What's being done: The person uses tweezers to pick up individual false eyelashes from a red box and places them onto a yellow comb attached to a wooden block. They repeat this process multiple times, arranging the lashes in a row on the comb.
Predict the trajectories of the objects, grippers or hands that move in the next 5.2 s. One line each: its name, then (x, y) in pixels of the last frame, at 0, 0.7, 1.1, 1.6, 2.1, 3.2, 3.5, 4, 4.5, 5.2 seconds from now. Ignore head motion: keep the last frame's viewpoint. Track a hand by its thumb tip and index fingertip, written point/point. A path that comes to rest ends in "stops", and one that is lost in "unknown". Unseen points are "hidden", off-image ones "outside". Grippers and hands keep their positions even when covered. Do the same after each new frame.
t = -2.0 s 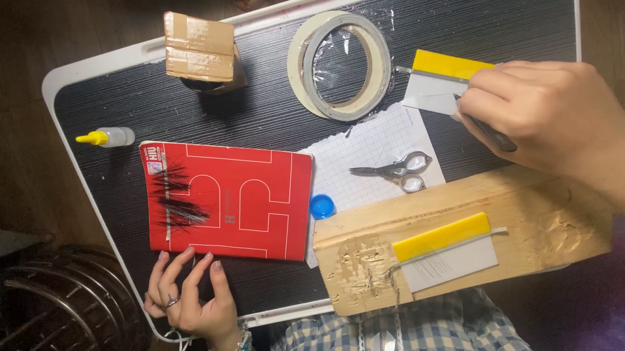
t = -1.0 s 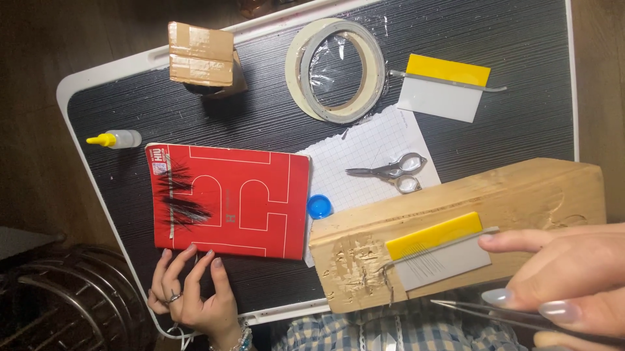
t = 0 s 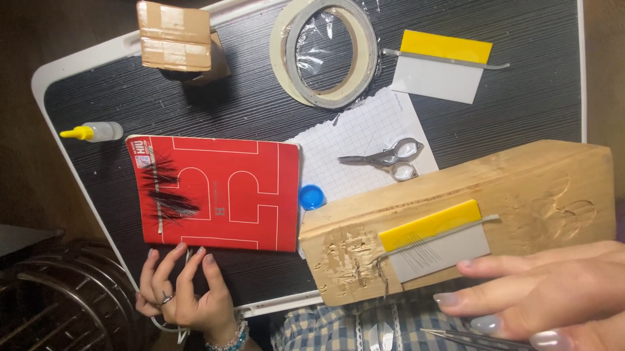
metal tweezers: (488, 342) (485, 309) (481, 313) (475, 309) (477, 315) (473, 309) (475, 315) (493, 271) (483, 304) (483, 306)
left hand: (205, 252)/(206, 254) (378, 297)/(347, 287) (411, 272)/(382, 255) (406, 269)/(381, 253) (406, 269)/(379, 254) (428, 282)/(394, 237) (422, 277)/(393, 236) (410, 272)/(383, 243) stops
right hand: (556, 340)/(512, 332) (519, 326)/(480, 304) (513, 323)/(482, 301) (502, 325)/(477, 307) (495, 319)/(464, 310) (498, 323)/(468, 309) (497, 328)/(464, 303) (488, 271)/(498, 290) (484, 297)/(444, 292) (485, 304)/(479, 333)

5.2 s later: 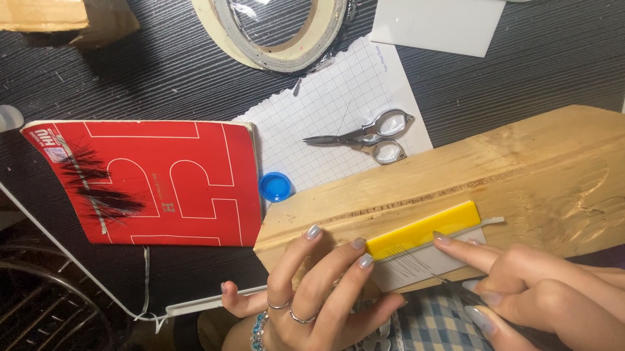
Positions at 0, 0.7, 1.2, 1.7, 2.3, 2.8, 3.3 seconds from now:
metal tweezers: (480, 301) (480, 298) (480, 297) (480, 298) (504, 300) (569, 317) hidden
left hand: (399, 297)/(365, 263) (399, 300)/(367, 260) (402, 300)/(373, 258) (431, 346)/(408, 245) outside/(401, 244) outside/(395, 255) (400, 295)/(365, 263)
right hand: (483, 302)/(473, 329) (484, 293)/(450, 298) (489, 300)/(460, 291) (503, 302)/(472, 307) (502, 319)/(507, 293) (594, 322)/(572, 315) (549, 304)/(558, 263)

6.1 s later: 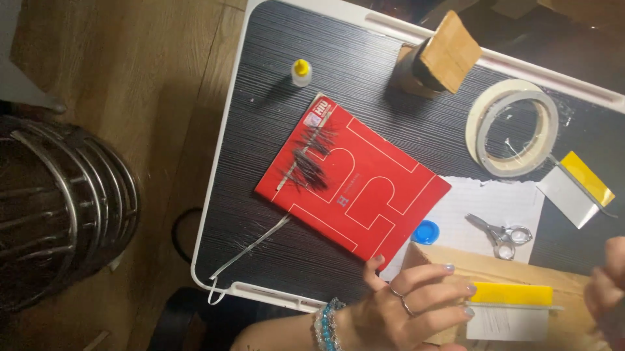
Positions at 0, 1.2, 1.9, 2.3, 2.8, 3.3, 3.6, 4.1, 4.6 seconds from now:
metal tweezers: hidden (389, 195) (447, 209) (432, 199) (432, 192) (434, 201) (403, 199) (392, 195) (435, 194)
left hand: outside/(466, 312) (439, 300)/(460, 295) (430, 319)/(465, 310) (435, 332)/(463, 320) (428, 318)/(458, 308) (428, 316)/(457, 305) (428, 316)/(456, 305) (438, 306)/(454, 295) (435, 301)/(455, 296)
right hand: (621, 255)/outside (377, 196)/(372, 184) (444, 233)/(434, 211) (443, 218)/(414, 205) (433, 203)/(411, 194) (416, 218)/(402, 187) (385, 200)/(385, 184) (371, 191)/(379, 185) (412, 182)/(414, 175)

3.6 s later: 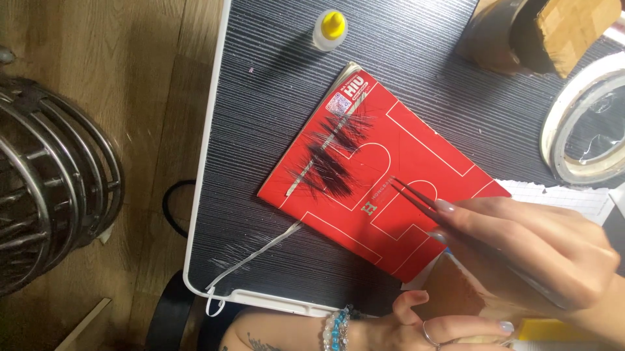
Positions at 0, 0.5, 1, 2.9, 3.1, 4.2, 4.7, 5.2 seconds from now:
metal tweezers: (476, 241) (455, 228) (513, 227) (459, 239) (475, 241) (512, 264) (507, 261) (532, 224)
left hand: outside/(505, 345) (474, 331)/(499, 327) (480, 337)/(508, 337) unknown
right hand: (446, 237)/(448, 213) (423, 217)/(435, 210) (478, 204)/(482, 194) (443, 223)/(449, 219) (450, 224)/(460, 225) (484, 269)/(480, 235) (501, 285)/(479, 234) (508, 238)/(497, 210)

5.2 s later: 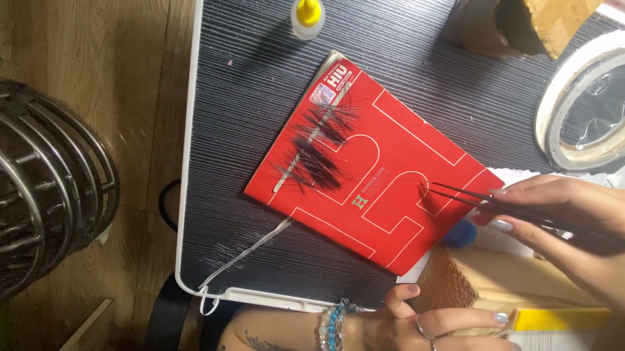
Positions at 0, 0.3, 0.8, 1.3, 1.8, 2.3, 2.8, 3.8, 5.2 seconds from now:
metal tweezers: (527, 213) (514, 223) (508, 246) (516, 247) (512, 303) (589, 291) outside outside outside
left hand: (484, 340)/(517, 337) (494, 342)/(518, 335) (486, 331)/(508, 330) (494, 336)/(511, 327) (469, 321)/(514, 339) outside outside outside outside
right hand: (503, 228)/(491, 199) (490, 237)/(492, 208) (474, 248)/(482, 220) (476, 242)/(484, 225) (513, 325)/(535, 296) (586, 318)/outside outside outside outside

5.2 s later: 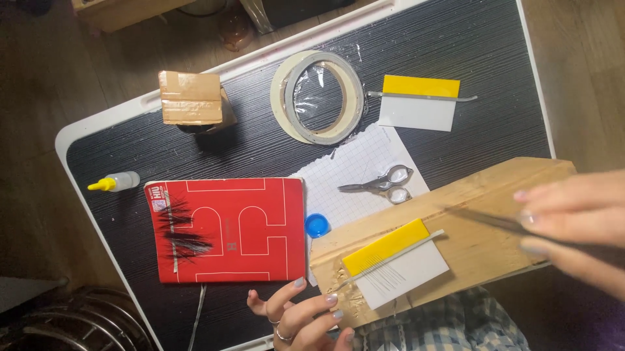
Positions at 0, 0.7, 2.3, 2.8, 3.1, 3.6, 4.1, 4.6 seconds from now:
metal tweezers: (532, 230) (539, 324) hidden (509, 331) (497, 329) (497, 333) stops
left hand: (345, 325)/(335, 319) (343, 325)/(335, 318) (429, 302)/(392, 288) (421, 285)/(386, 269) (420, 281)/(384, 271) (419, 287)/(384, 269) stops
right hand: (525, 249)/(524, 221) (583, 322)/(553, 300) unknown

